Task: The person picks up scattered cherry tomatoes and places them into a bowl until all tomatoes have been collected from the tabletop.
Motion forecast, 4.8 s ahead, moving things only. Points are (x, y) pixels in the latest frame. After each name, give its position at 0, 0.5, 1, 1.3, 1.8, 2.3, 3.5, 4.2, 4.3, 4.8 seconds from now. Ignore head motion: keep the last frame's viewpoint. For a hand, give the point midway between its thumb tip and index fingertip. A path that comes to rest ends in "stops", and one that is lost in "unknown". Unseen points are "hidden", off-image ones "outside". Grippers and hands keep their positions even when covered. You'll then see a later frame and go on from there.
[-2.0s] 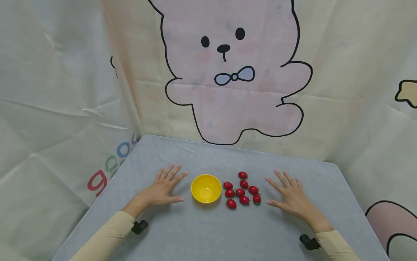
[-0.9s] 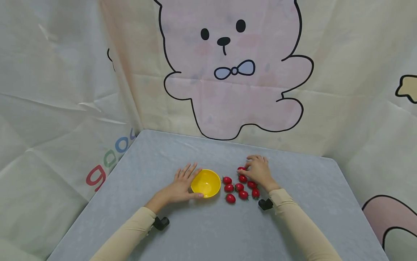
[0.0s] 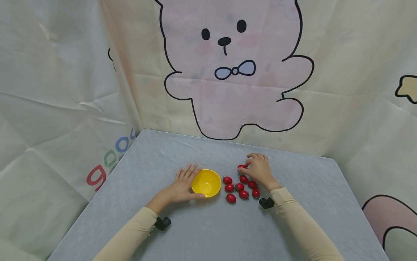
red cherry tomato: (242, 167) (241, 166) (237, 166) (232, 167) (223, 168) (215, 170) (208, 178) (206, 181) stops
right hand: (245, 170) (244, 169) (239, 169) (235, 170) (225, 171) (218, 173) (210, 180) (208, 184) stops

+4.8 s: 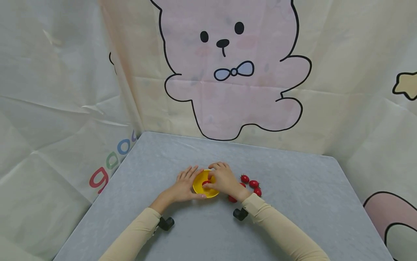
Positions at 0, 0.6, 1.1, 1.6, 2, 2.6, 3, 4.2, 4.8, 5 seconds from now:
red cherry tomato: (229, 181) (229, 181) (229, 181) (229, 181) (229, 181) (230, 179) (229, 179) (228, 173) (221, 173) (219, 175)
right hand: (209, 185) (212, 179) (222, 178) (230, 175) (232, 176) (231, 180) (231, 181) (230, 176) (223, 176) (221, 178)

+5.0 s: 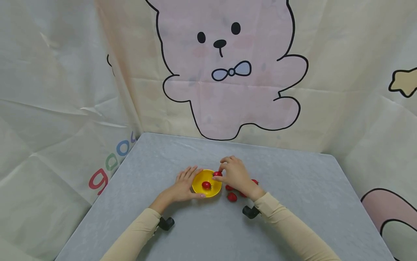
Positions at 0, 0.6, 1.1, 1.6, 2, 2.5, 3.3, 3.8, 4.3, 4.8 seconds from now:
red cherry tomato: (218, 175) (214, 179) (213, 183) (213, 185) (211, 190) stops
right hand: (219, 178) (216, 182) (214, 186) (214, 188) (214, 187) (219, 179) (242, 175) (254, 179) (257, 183) (256, 185)

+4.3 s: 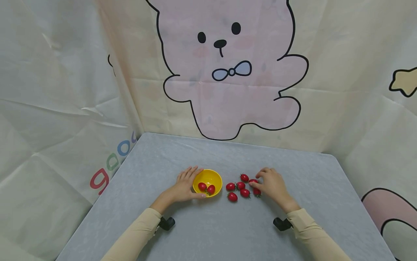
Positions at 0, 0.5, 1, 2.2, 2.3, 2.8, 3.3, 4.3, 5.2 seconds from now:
red cherry tomato: (253, 183) (254, 182) (253, 182) (253, 178) (253, 177) (247, 176) (236, 175) (214, 176) (210, 181)
right hand: (257, 183) (256, 185) (255, 185) (256, 181) (255, 180) (248, 178) (237, 177) (216, 178) (211, 182)

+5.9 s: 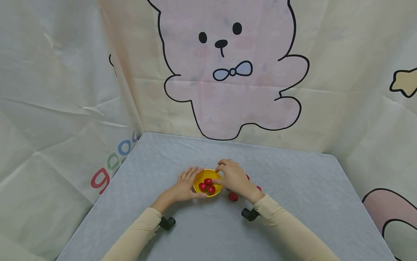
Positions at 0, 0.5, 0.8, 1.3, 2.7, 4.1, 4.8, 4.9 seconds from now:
right hand: (217, 179) (236, 182) (248, 184) (259, 188) (260, 190) (262, 192) (261, 188) (261, 188)

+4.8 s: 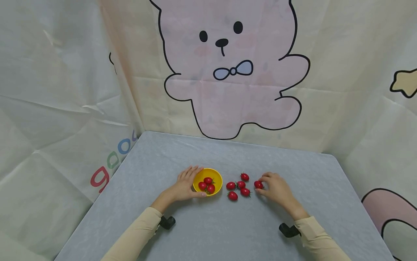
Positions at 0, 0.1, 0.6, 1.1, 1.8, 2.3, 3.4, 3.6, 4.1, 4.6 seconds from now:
red cherry tomato: (259, 185) (258, 184) (255, 180) (250, 179) (234, 176) (226, 176) (213, 184) stops
right hand: (261, 188) (261, 188) (257, 184) (252, 182) (236, 179) (226, 180) (220, 180) (222, 180) (232, 179) (240, 177)

